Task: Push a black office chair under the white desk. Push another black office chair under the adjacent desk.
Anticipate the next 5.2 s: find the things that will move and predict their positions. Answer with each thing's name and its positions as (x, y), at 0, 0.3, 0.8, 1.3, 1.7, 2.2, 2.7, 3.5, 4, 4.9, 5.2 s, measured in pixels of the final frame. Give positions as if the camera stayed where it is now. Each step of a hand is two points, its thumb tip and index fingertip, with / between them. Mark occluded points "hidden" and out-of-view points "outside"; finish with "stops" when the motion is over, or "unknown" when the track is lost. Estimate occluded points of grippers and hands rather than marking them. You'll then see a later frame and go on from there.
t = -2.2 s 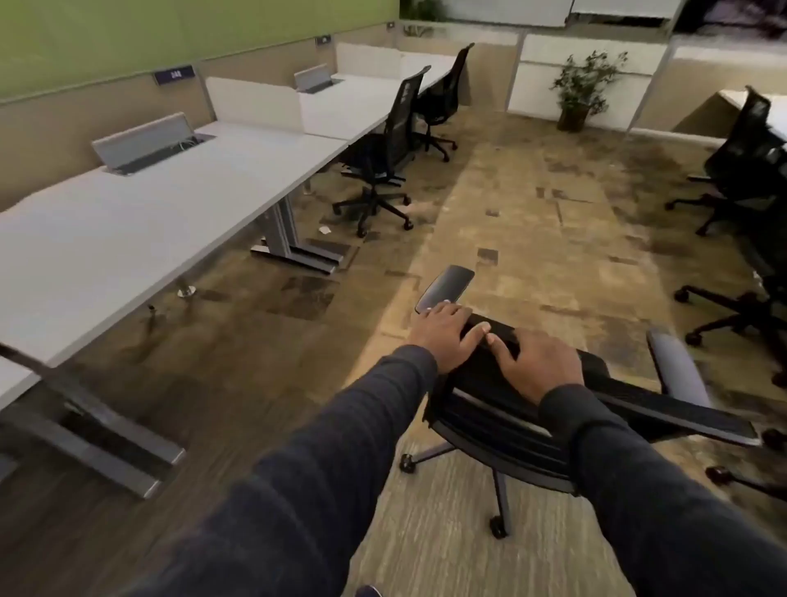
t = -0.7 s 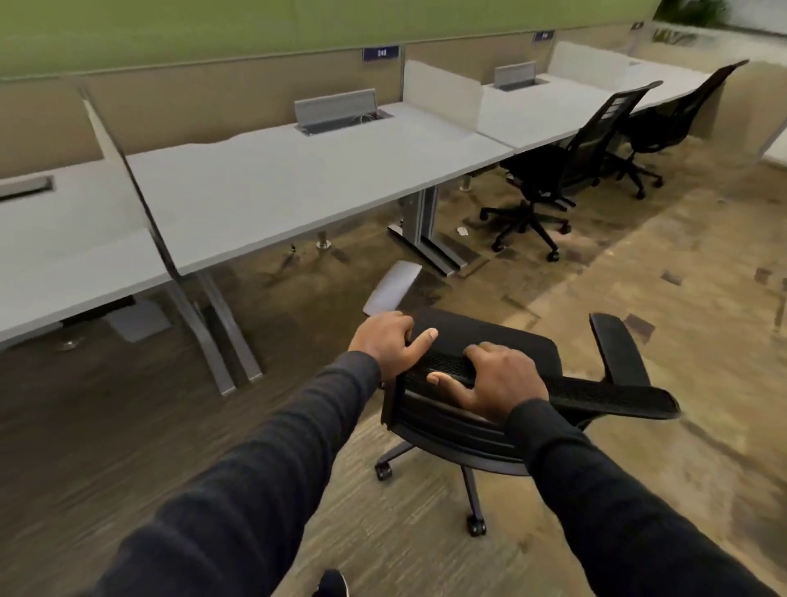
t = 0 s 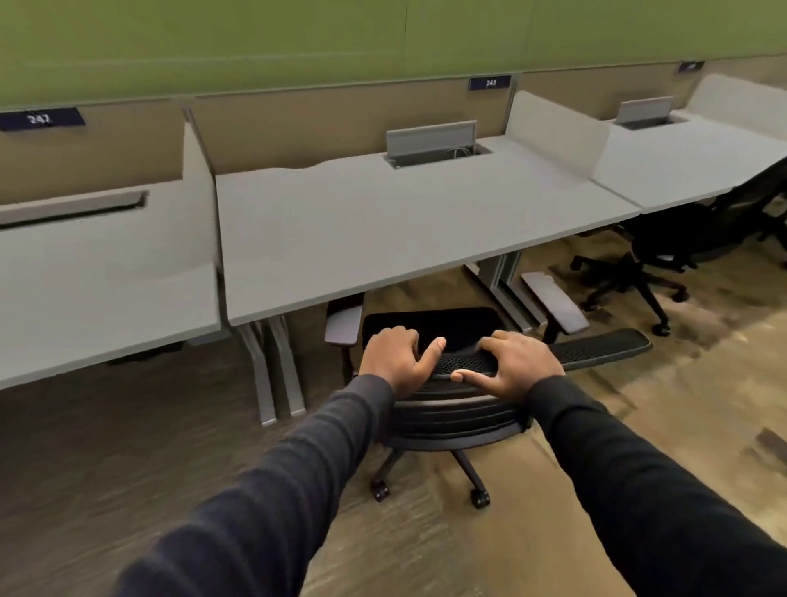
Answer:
black mesh-back office chair: (445, 388) (429, 339) (412, 299) (399, 290) (401, 298) (397, 321) stops
left hand: (442, 339)/(410, 360) (409, 293)/(384, 318) (365, 254)/(353, 278) (340, 248)/(334, 269) (339, 258)/(334, 279) (342, 313)/(310, 284) (106, 559)/(51, 531) unknown
right hand: (453, 374)/(478, 354) (423, 320)/(445, 310) (387, 277)/(414, 273) (372, 268)/(396, 263) (373, 268)/(393, 262) (350, 320)/(354, 277) (143, 546)/(158, 470) outside unknown

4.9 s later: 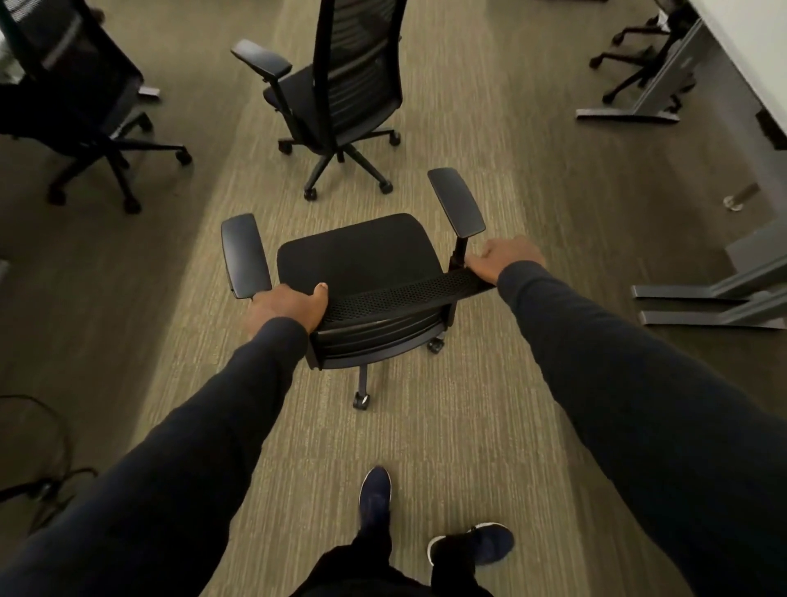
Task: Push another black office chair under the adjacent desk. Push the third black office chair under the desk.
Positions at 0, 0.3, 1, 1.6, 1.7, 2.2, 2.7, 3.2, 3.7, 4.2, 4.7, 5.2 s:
black mesh-back office chair: (369, 295) (388, 299) (519, 323) (679, 370) (707, 375) outside outside outside outside stops
left hand: (326, 284)/(296, 312) (346, 278)/(311, 312) (505, 274)/(461, 283) (697, 292)/(633, 289) (725, 293)/(659, 291) outside outside outside outside (697, 140)/(672, 120) (521, 77)/(492, 68) (426, 29)/(396, 29)
right hand: (464, 255)/(491, 264) (496, 271)/(509, 282) (665, 354)/(673, 370) outside outside outside outside outside outside (735, 165)/(765, 160) (559, 90)/(573, 76) (473, 34)/(476, 20)

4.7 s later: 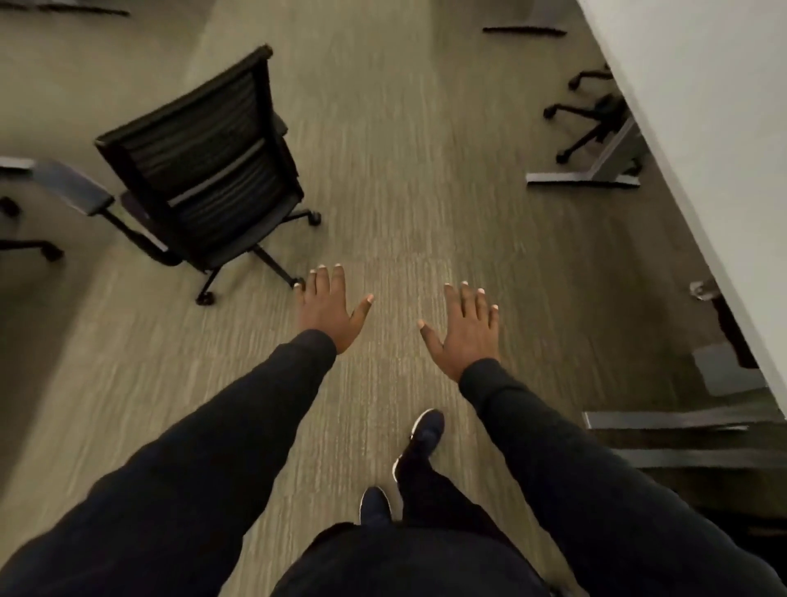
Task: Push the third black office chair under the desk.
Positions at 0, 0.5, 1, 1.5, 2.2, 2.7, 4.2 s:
black mesh-back office chair: (209, 179) (209, 179) (207, 159) (215, 165) (240, 195) (252, 230) (327, 389)
left hand: (369, 297)/(336, 268) (242, 203)/(204, 199) (144, 109)/(121, 119) (164, 112)/(160, 147) (231, 144)/(235, 176) (270, 174)/(281, 210) (372, 293)/(394, 300)
right hand: (423, 322)/(452, 287) (320, 201)/(333, 172) (221, 77)/(236, 54) (206, 92)/(232, 99) (260, 115)/(269, 114) (279, 135)/(273, 134) (308, 273)/(279, 288)

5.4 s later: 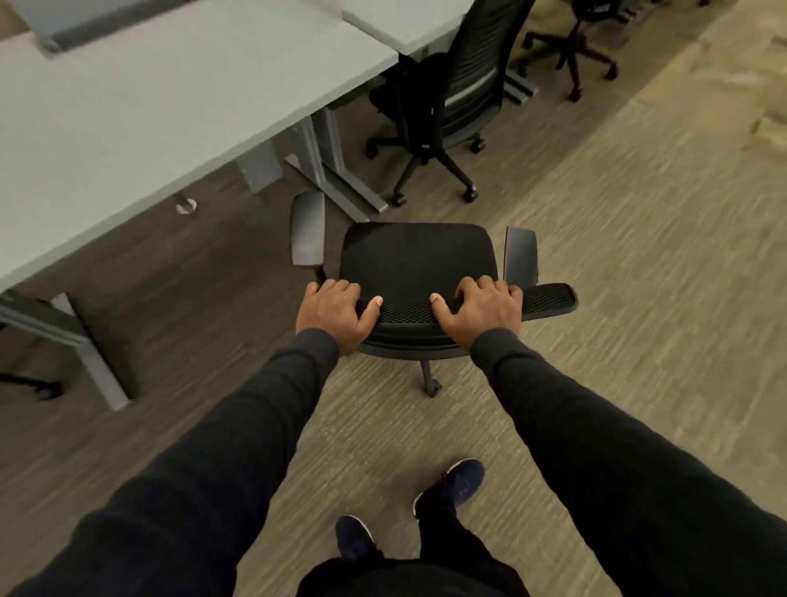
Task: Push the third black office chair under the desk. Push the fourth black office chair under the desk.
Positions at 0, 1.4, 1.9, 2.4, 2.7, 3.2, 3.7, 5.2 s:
black mesh-back office chair: (418, 295) (153, 318) (123, 269) (90, 260) (75, 257) (70, 257) (97, 237) hidden
left hand: (377, 299)/(352, 310) (106, 339)/(92, 367) (66, 289)/(57, 320) (19, 268)/(10, 298) (6, 266)/outside (2, 267)/outside (47, 216)/(37, 253) outside
right hand: (435, 296)/(462, 302) (203, 278)/(247, 274) (149, 229)/(194, 228) (102, 212)/(153, 213) (82, 208)/(138, 210) (79, 208)/(134, 205) (138, 177)/(172, 166) outside

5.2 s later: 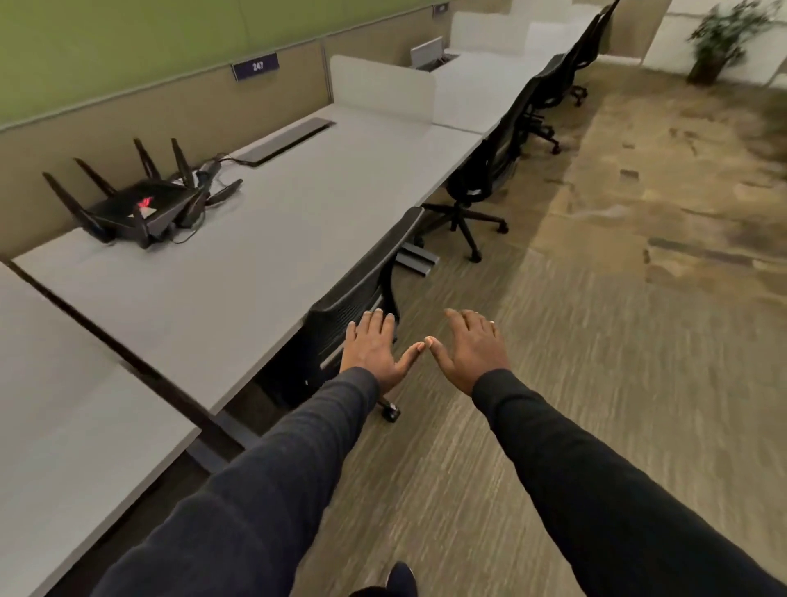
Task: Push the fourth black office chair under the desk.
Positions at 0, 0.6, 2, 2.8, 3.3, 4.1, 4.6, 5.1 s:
black mesh-back office chair: (486, 160) (486, 160) (486, 160) (484, 171) (476, 183) (499, 176) (492, 163) (487, 163)
left hand: (422, 341)/(390, 312) (514, 226)/(485, 213) (553, 89)/(531, 91) (551, 61)/(538, 81) (549, 62)/(540, 78) (580, 54)/(571, 69) (567, 51)/(559, 63) (559, 55)/(552, 64)
right hand: (430, 338)/(449, 317) (524, 226)/(532, 218) (561, 87)/(562, 87) (543, 63)/(543, 69) (543, 60)/(542, 76) (566, 54)/(570, 61) (560, 44)/(564, 53) (557, 45)/(560, 54)

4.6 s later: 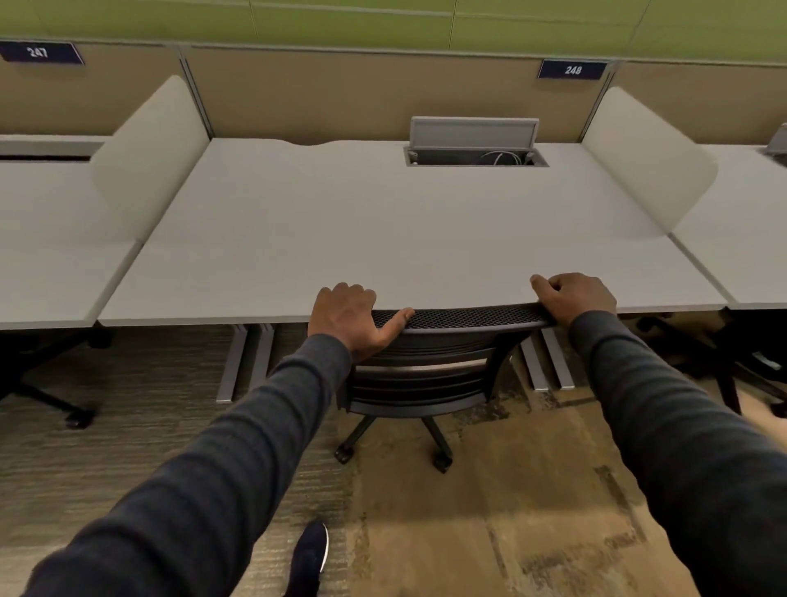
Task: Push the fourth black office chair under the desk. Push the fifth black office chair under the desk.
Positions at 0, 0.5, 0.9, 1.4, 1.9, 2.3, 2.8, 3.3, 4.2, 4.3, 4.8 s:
black mesh-back office chair: (424, 363) (428, 356) (432, 352) (247, 369) stops
black mesh-back office chair: (31, 363) (31, 363) (31, 363) (31, 363) (31, 363) (31, 363) (31, 363) (31, 363) outside outside outside
left hand: (408, 310)/(363, 319) (412, 300)/(373, 306) (401, 329)/(372, 297) (170, 449)/(153, 379) outside outside outside outside outside outside outside
right hand: (535, 276)/(547, 305) (541, 270)/(552, 299) (503, 318)/(528, 292) (254, 423)/(298, 365) outside outside outside outside outside outside outside

